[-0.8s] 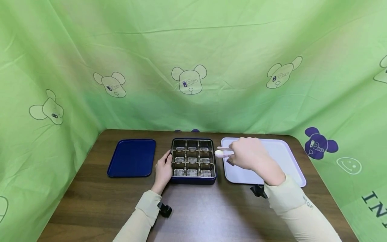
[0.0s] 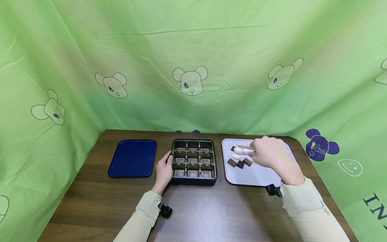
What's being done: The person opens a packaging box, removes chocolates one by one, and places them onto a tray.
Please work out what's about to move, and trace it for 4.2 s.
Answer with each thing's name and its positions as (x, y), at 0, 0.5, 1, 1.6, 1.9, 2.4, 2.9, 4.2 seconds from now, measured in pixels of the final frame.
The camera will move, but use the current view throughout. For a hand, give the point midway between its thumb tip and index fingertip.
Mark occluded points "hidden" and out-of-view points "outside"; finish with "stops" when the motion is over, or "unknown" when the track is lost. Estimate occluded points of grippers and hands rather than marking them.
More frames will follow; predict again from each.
white tongs: (246, 150) (258, 150) (257, 155) (255, 156) (257, 149) (251, 152) (247, 190) (259, 201)
white oval chocolate: (238, 151) (249, 150) (250, 156) stops
right hand: (263, 155) (275, 155) (273, 157) (269, 159) (271, 154) (262, 156) (261, 192) (274, 196)

